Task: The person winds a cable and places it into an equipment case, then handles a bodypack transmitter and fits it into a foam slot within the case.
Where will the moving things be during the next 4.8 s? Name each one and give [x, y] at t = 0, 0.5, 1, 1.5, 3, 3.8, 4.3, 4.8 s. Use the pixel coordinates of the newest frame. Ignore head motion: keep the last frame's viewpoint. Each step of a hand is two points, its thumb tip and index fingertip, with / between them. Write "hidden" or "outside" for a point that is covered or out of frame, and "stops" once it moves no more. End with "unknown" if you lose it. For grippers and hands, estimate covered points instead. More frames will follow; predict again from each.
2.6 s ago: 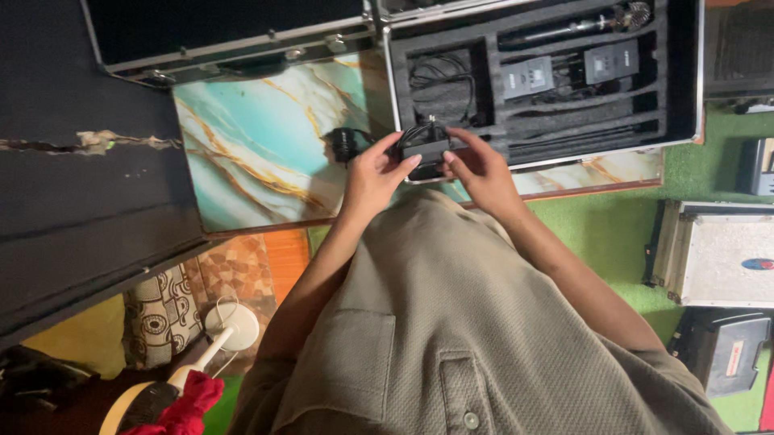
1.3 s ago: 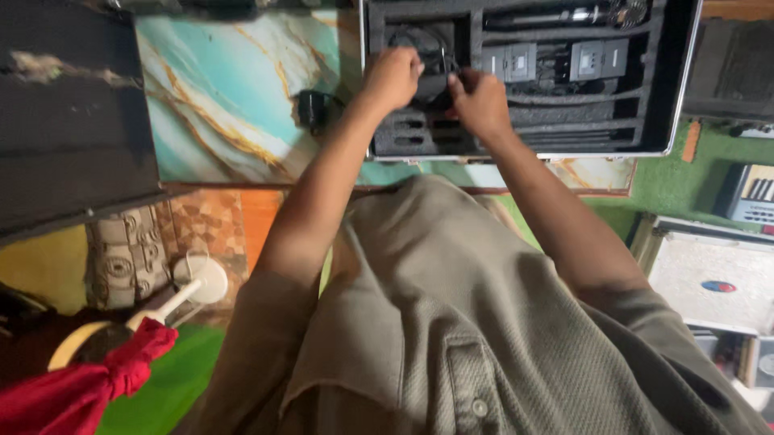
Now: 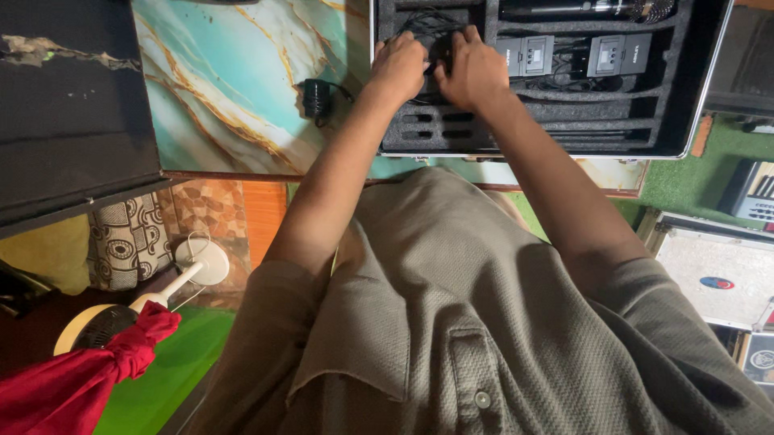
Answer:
black power adapter with coiled cable: [439, 60] [438, 61] [445, 86] [436, 80] [436, 80] [436, 80] [436, 80] hidden
black power adapter wrapped in its cable: [317, 98] [317, 98] [317, 98] [317, 98] [316, 94] [318, 93] [340, 80] [422, 78]
left hand: [424, 66]/[422, 63] [424, 64]/[420, 62] [430, 94]/[427, 77] [390, 120]/[378, 76] [295, 94]/[284, 63] [307, 89]/[305, 67] [329, 82]/[324, 58] [399, 89]/[402, 61]
right hand: [441, 66]/[460, 46] [447, 64]/[458, 40] [451, 104]/[451, 76] [461, 114]/[478, 70] [320, 100]/[347, 67] [308, 108]/[319, 85] [328, 102]/[347, 58] [431, 109]/[442, 60]

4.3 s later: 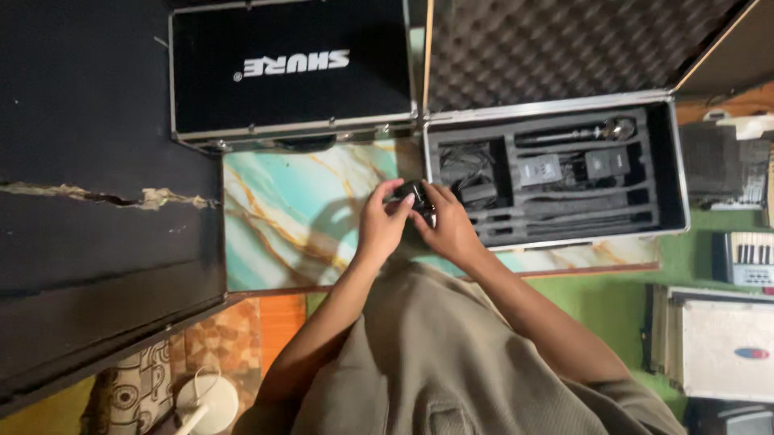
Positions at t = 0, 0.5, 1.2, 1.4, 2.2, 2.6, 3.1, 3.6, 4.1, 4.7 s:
black power adapter wrapped in its cable: [414, 198] [488, 190] [500, 205] [492, 194] [470, 164] [468, 162] [481, 159] [473, 164] stops
left hand: [409, 200]/[401, 184] [474, 199]/[471, 180] [506, 219]/[498, 188] [499, 206]/[491, 178] [470, 173]/[457, 153] [465, 174]/[453, 157] [471, 179]/[463, 144] [475, 210]/[462, 154] [477, 199]/[470, 156] [477, 198]/[467, 156]
right hand: [413, 214]/[426, 182] [502, 210]/[503, 177] [516, 225]/[507, 190] [508, 210]/[501, 176] [483, 174]/[472, 147] [481, 167]/[473, 143] [493, 173]/[492, 139] [484, 194]/[483, 155] [485, 194]/[486, 162] [477, 188]/[482, 148]

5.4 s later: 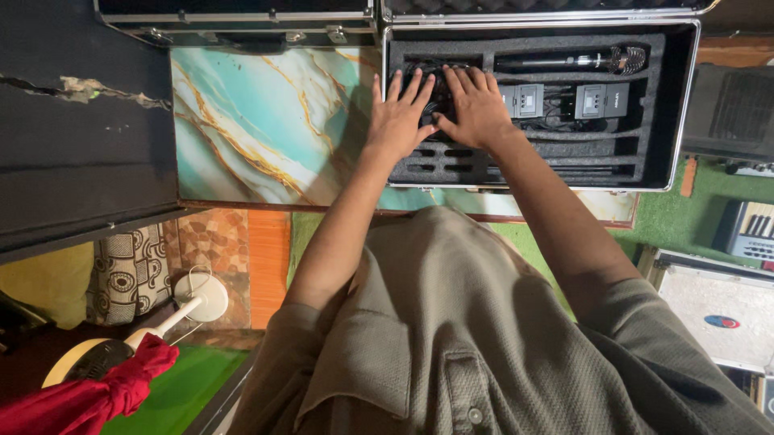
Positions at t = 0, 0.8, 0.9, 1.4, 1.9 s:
left hand: [435, 129]/[431, 75] [431, 113]/[409, 55] [425, 122]/[405, 60] [410, 167]/[390, 90] [360, 161]/[352, 83]
right hand: [436, 119]/[450, 65] [494, 106]/[517, 47] [506, 113]/[530, 49] [550, 136]/[573, 72] [510, 158]/[534, 96]

